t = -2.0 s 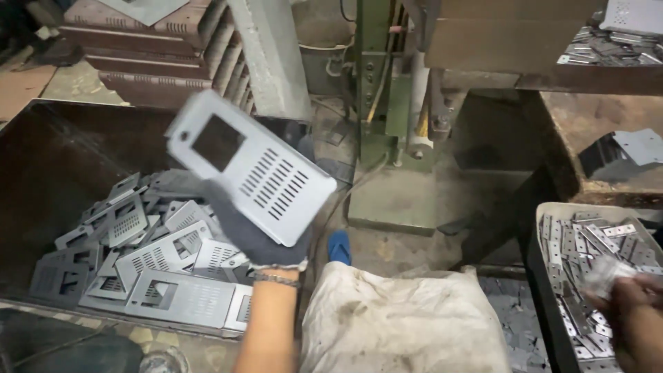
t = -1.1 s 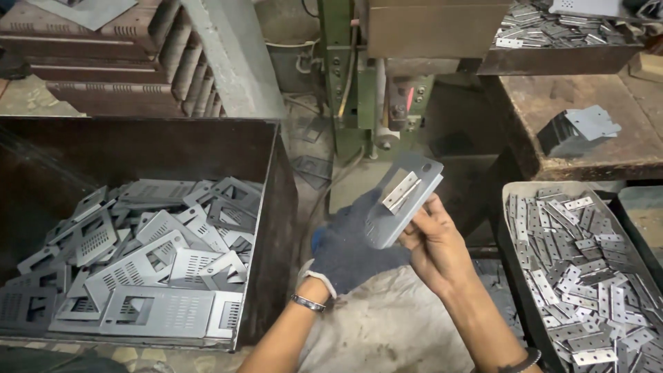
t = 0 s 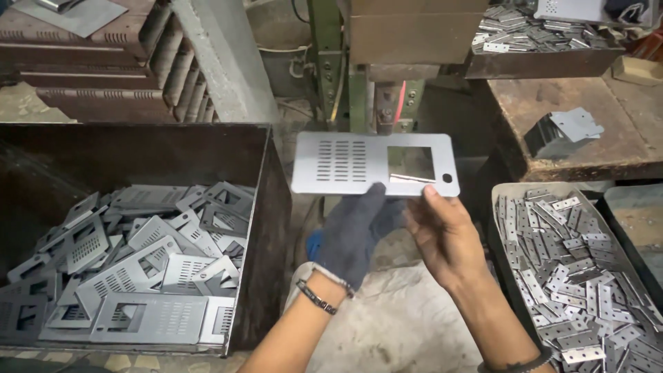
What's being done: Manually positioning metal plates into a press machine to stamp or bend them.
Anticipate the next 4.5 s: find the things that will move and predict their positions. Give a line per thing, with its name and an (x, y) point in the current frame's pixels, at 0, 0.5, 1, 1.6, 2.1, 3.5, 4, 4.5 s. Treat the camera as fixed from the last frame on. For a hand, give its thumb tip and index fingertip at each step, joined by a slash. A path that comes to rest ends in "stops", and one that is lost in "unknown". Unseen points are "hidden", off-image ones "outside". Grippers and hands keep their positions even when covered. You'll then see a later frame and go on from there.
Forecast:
vented gray metal panel: (375, 164) (357, 183) (358, 179) (360, 177) (359, 175) (347, 96) (345, 100) (354, 99)
small steel hinge: (411, 179) (393, 200) (396, 200) (398, 198) (396, 197) (389, 102) hidden hidden
left hand: (384, 193)/(391, 182) (368, 193)/(361, 183) (366, 196)/(364, 187) (365, 197)/(363, 187) (364, 195)/(359, 182) (358, 101)/(352, 103) (331, 113)/(333, 110) (344, 107)/(342, 106)
right hand: (434, 193)/(426, 184) (434, 207)/(426, 204) (438, 206)/(434, 203) (441, 203)/(436, 202) (440, 204)/(433, 201) (431, 98)/(427, 101) (432, 101)/(431, 107) (450, 97)/(449, 103)

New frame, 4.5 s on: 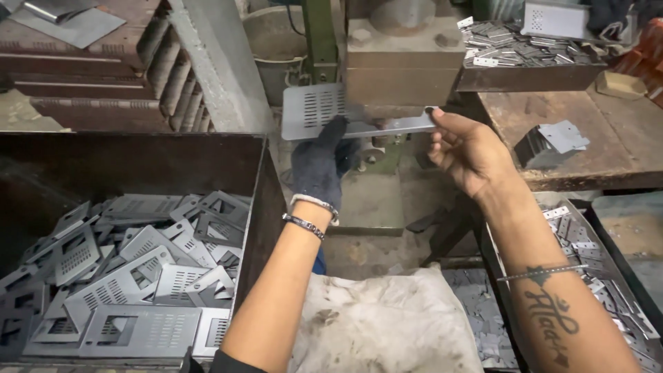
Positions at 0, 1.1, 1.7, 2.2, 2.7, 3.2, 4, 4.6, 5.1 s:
vented gray metal panel: (347, 114) (325, 117) (352, 282) (332, 327) (357, 282) (393, 216) (405, 209) stops
small steel hinge: hidden hidden hidden hidden hidden (366, 229) (372, 220) stops
small notched cover plate: (562, 136) (562, 136) (562, 136) (582, 135) (553, 120) (395, 228) stops
left hand: (338, 122)/(336, 121) (321, 130)/(320, 127) (340, 268)/(344, 265) (336, 359)/(348, 349) unknown
right hand: (440, 112)/(439, 118) (510, 127)/(523, 125) (551, 154)/(595, 136) (565, 148)/(617, 134) (546, 138)/(580, 130) (400, 254)/(423, 213) (418, 224)/(420, 211) stops

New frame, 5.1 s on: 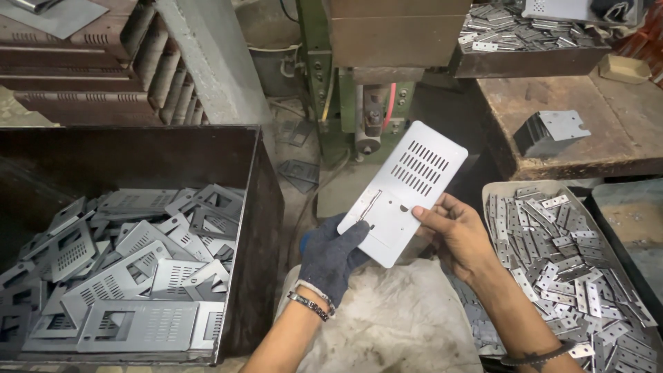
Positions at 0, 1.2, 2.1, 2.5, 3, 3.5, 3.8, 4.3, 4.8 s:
vented gray metal panel: (403, 194) (391, 109) (388, 117) (391, 117) (389, 116) (399, 110) (412, 99) hidden hidden
small steel hinge: (370, 205) (360, 113) (356, 114) (362, 109) (362, 108) hidden hidden hidden hidden
small notched cover plate: (390, 220) (384, 126) (380, 121) (386, 115) (387, 114) (392, 112) (401, 105) hidden hidden
left hand: (362, 226)/(365, 215) (356, 136)/(347, 124) (350, 137)/(344, 115) (358, 129)/(347, 108) (356, 131)/(348, 112) (360, 126)/(354, 108) (320, 142)/(325, 138) (210, 243)/(203, 233) (222, 285)/(214, 258)
right hand: (417, 210)/(418, 203) (417, 107)/(414, 101) (418, 103)/(414, 94) (425, 90)/(417, 82) (427, 89)/(421, 81) (436, 81)/(422, 78) (449, 85)/(436, 80) unknown

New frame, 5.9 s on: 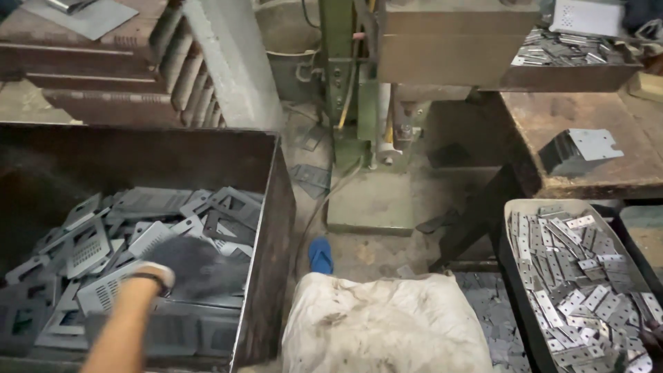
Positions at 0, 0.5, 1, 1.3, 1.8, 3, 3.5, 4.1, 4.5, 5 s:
vented gray metal panel: (207, 269) hidden (404, 247) (388, 259) (381, 260) (371, 214) (379, 208) (358, 186) (356, 179) (358, 178)
small steel hinge: hidden (520, 252) (484, 231) (460, 217) (417, 192) (403, 224) (394, 235) (388, 204) (390, 200) (392, 194)
left hand: (216, 262)/(211, 254) (201, 190)/(221, 170) (370, 294)/(371, 265) (321, 244)/(363, 245) (383, 279)/(394, 272) (362, 240)/(364, 214) (369, 232)/(370, 208) (347, 211)/(351, 189) (351, 213)/(354, 190) (354, 210)/(356, 186)

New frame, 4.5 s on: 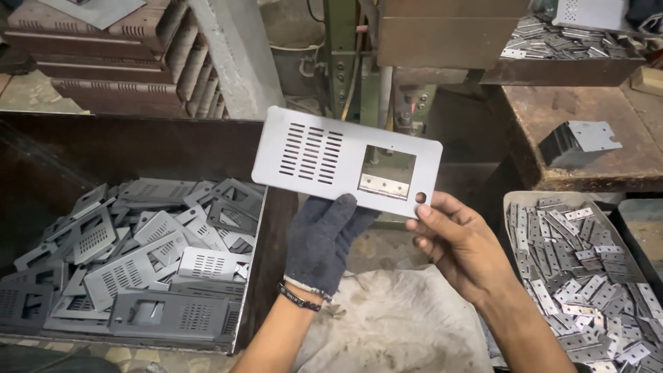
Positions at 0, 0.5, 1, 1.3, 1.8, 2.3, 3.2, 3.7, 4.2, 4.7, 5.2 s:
vented gray metal panel: (347, 162) (347, 160) (372, 110) (373, 95) (369, 97) (380, 100) (358, 94) (354, 98) (351, 294) (341, 321) (395, 198)
small steel hinge: (384, 188) (386, 181) (409, 126) (410, 101) (412, 109) (429, 106) (400, 108) (385, 109) (350, 234) (323, 329) (368, 209)
small notched cover plate: (594, 136) (594, 136) (594, 136) (594, 136) (594, 136) (594, 136) (594, 136) (594, 136) (594, 136) (613, 132) (399, 217)
left hand: (346, 200)/(349, 178) (348, 197)/(350, 173) (372, 141)/(370, 124) (377, 114)/(378, 112) (366, 113)/(372, 111) (347, 115)/(343, 108) (317, 112)/(317, 107) (345, 115)/(345, 111) (336, 281)/(342, 273) (311, 343)/(320, 334) (353, 230)/(364, 217)
right hand: (425, 210)/(420, 203) (431, 201)/(424, 196) (457, 137)/(452, 139) (457, 108)/(454, 110) (455, 110)/(454, 114) (470, 109)/(470, 112) (444, 114)/(439, 113) (544, 128)/(550, 130) (582, 153)/(636, 145) (589, 145)/(635, 139) (401, 241)/(426, 195)

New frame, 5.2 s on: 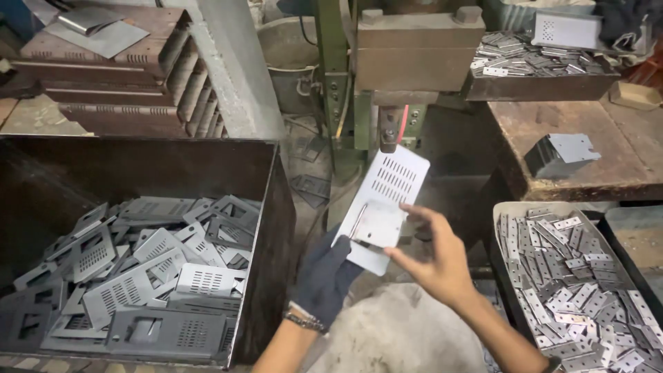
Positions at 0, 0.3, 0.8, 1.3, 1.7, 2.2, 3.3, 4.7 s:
vented gray metal panel: (383, 209) (391, 202) (403, 195) (404, 196) (407, 195) (429, 179) (401, 150) (407, 136)
small steel hinge: (358, 221) (364, 216) (373, 208) (374, 210) (376, 209) (393, 194) (376, 141) (384, 131)
small notched cover plate: (380, 224) (382, 226) (392, 224) (393, 226) (394, 224) (415, 212) (401, 147) (407, 132)
left hand: (344, 241)/(355, 228) (359, 235)/(368, 219) (366, 230)/(371, 217) (370, 232)/(372, 219) (371, 231)/(371, 218) (386, 215)/(389, 203) (376, 167)/(374, 151) (386, 146)/(377, 126)
right hand: (390, 250)/(412, 205) (390, 252)/(417, 205) (415, 214)/(424, 203) (417, 212)/(421, 206) (419, 213)/(424, 205) (442, 196)/(447, 186) (430, 127)/(430, 123) (437, 106)/(428, 99)

